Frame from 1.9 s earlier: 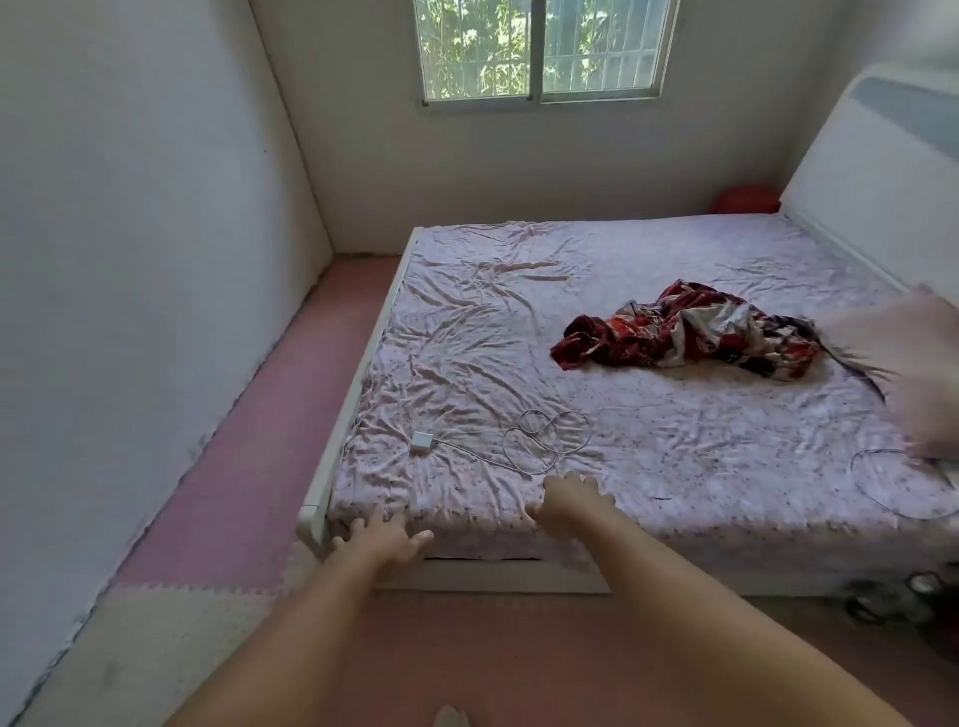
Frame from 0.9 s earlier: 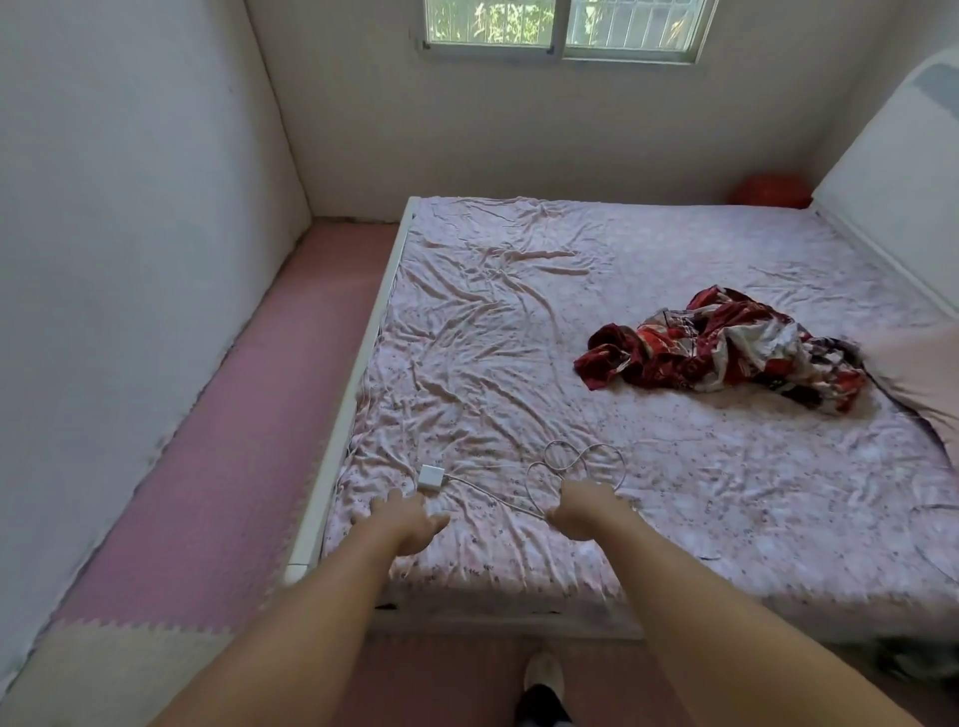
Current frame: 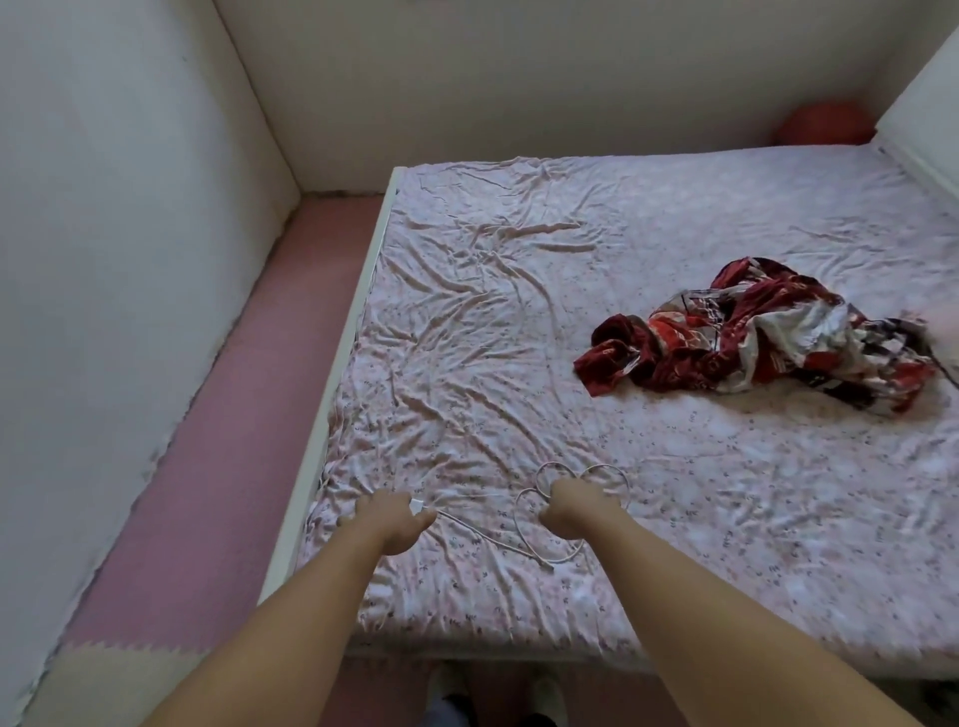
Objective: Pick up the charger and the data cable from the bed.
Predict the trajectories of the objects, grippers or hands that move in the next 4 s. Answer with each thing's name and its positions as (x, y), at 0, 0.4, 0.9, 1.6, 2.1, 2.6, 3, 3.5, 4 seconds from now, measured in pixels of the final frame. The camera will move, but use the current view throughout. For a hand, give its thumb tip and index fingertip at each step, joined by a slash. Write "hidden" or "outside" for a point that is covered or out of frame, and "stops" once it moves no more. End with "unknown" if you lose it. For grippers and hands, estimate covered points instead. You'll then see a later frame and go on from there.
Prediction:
white charger block: (415, 505) (415, 505) (415, 505) (415, 505) (408, 508) (406, 510) (407, 507) (415, 491) (450, 461)
white data cable: (536, 510) (536, 510) (536, 510) (536, 510) (536, 510) (553, 504) (548, 504) (547, 510) (586, 514)
left hand: (430, 510)/(402, 493) (419, 482)/(394, 466) (412, 502)/(397, 496) (422, 520)/(407, 500) (414, 510)/(392, 498) (415, 500)/(393, 518) (420, 498)/(404, 507) (423, 483)/(420, 485) (453, 451)/(454, 451)
right hand: (555, 510)/(560, 510) (536, 496)/(547, 487) (531, 518)/(549, 502) (547, 547)/(570, 527) (565, 518)/(593, 514) (570, 516)/(573, 522) (563, 512)/(560, 509) (574, 514)/(568, 504) (614, 505)/(605, 496)

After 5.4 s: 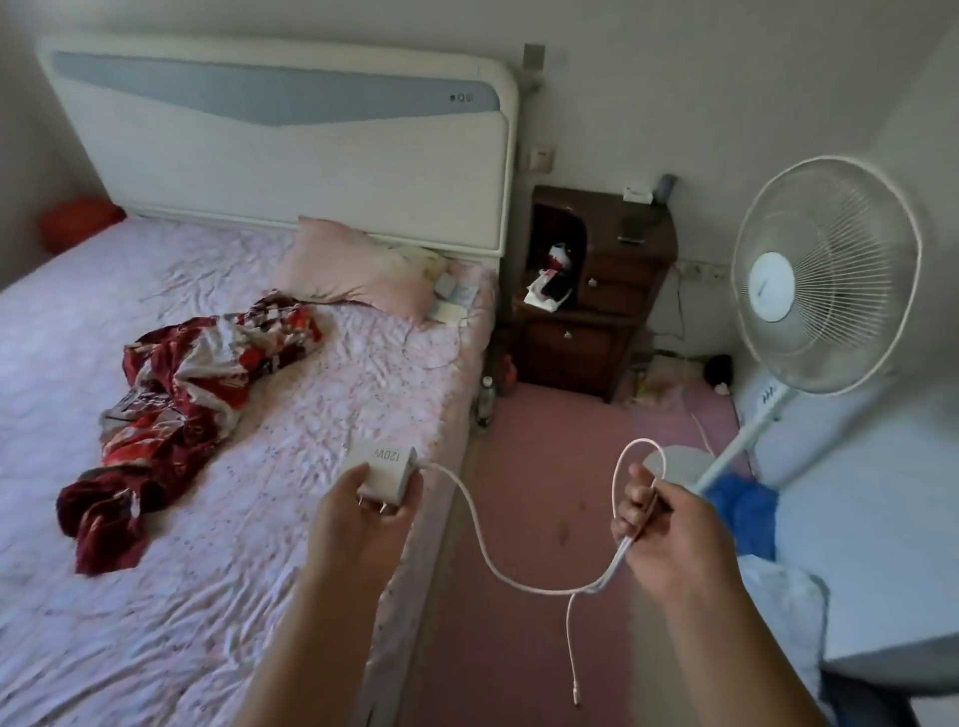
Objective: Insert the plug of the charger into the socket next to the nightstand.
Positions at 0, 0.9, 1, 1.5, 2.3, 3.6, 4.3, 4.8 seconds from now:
white charger block: (381, 469) (490, 361) (487, 341) (492, 277) (540, 235) (537, 171) (558, 157) (566, 150)
white data cable: (607, 567) (688, 436) (671, 412) (632, 327) (662, 256) (616, 178) (639, 157) (636, 150)
left hand: (374, 463)/(383, 458) (488, 353)/(486, 355) (485, 332)/(482, 336) (491, 271)/(490, 276) (540, 228)/(533, 236) (538, 166)/(535, 176) (558, 151)/(551, 161) (567, 147)/(562, 154)
right hand: (642, 482)/(628, 471) (708, 393)/(701, 378) (697, 374)/(689, 359) (666, 308)/(659, 290) (673, 245)/(668, 232) (636, 173)/(629, 163) (648, 153)/(643, 145) (645, 149)/(640, 142)

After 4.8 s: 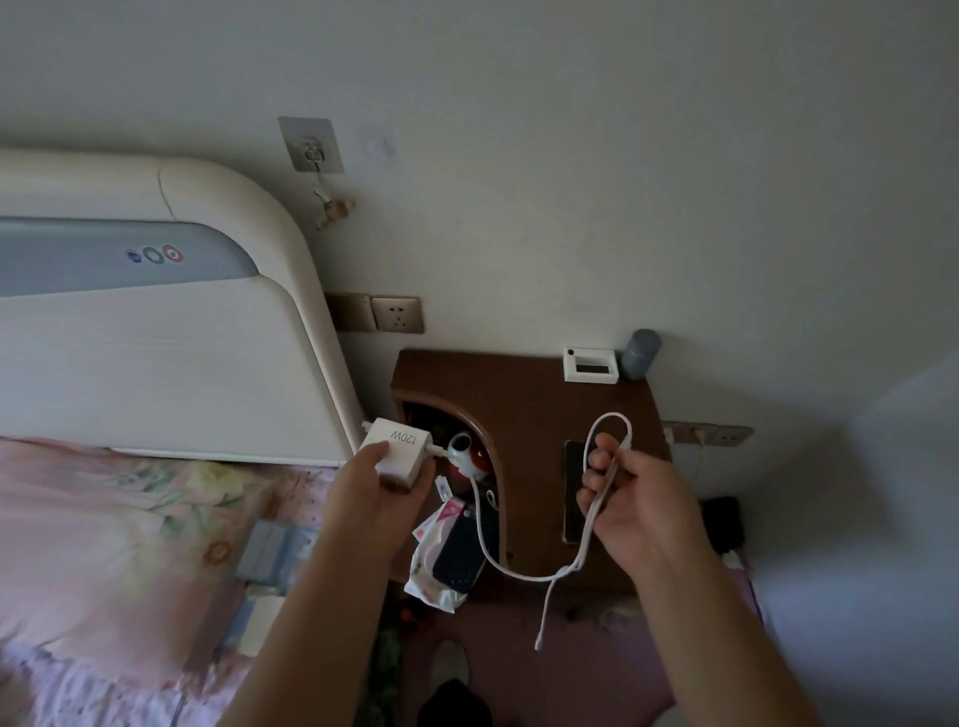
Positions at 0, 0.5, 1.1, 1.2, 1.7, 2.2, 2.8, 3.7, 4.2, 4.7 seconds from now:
white charger block: (397, 451) (387, 377) (396, 343) (399, 342) (396, 334) (397, 326) stops
white data cable: (584, 543) (533, 464) (531, 441) (532, 437) (532, 427) (535, 412) (527, 409) (515, 408) (519, 404) (525, 407)
left hand: (398, 447)/(394, 441) (391, 371)/(387, 378) (415, 338)/(407, 359) (416, 342)/(410, 353) (405, 326)/(398, 346) (405, 319)/(394, 335) (403, 320)/(392, 336) (399, 318)/(389, 332) stops
right hand: (605, 452)/(589, 437) (562, 383)/(545, 370) (551, 370)/(535, 359) (549, 370)/(532, 360) (543, 374)/(527, 366) (538, 375)/(523, 370) (531, 377)/(517, 371) (522, 374)/(507, 370) (524, 374)/(511, 370) (532, 379)/(519, 374)

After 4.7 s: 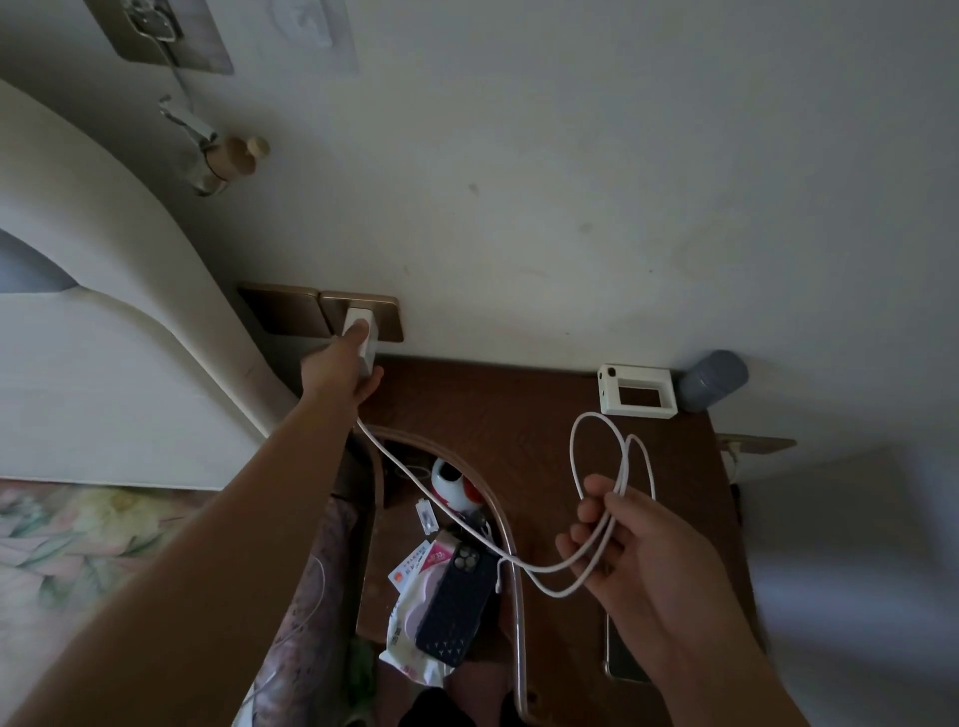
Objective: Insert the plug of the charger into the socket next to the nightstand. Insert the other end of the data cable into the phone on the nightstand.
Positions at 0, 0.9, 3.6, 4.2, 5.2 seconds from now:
white data cable: (589, 550) (615, 516) hidden outside outside
left hand: (365, 322)/(352, 341) (292, 419)/(265, 405) (607, 544)/(618, 500) (614, 568)/(621, 506) (612, 572)/(615, 511)
right hand: (599, 496)/(575, 481) (670, 537)/(659, 516) unknown

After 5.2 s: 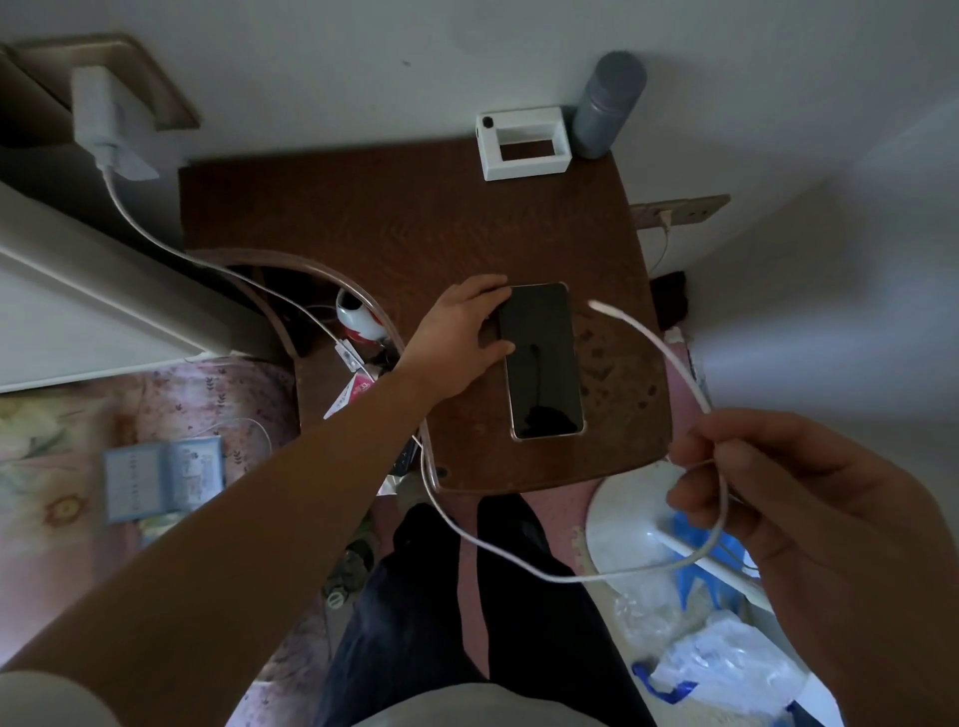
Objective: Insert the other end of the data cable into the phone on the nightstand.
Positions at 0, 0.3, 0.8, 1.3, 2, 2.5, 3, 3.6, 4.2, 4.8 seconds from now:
white data cable: (547, 577) (554, 589) (578, 551) (557, 530) (547, 501) (533, 530) (533, 519) (537, 500) stops
right hand: (745, 471)/(706, 432) (677, 486)/(665, 465) (593, 472)/(568, 470) (565, 460)/(548, 452) (556, 457)/(559, 453) (557, 454)/(561, 451) (550, 450)/(555, 451) stops

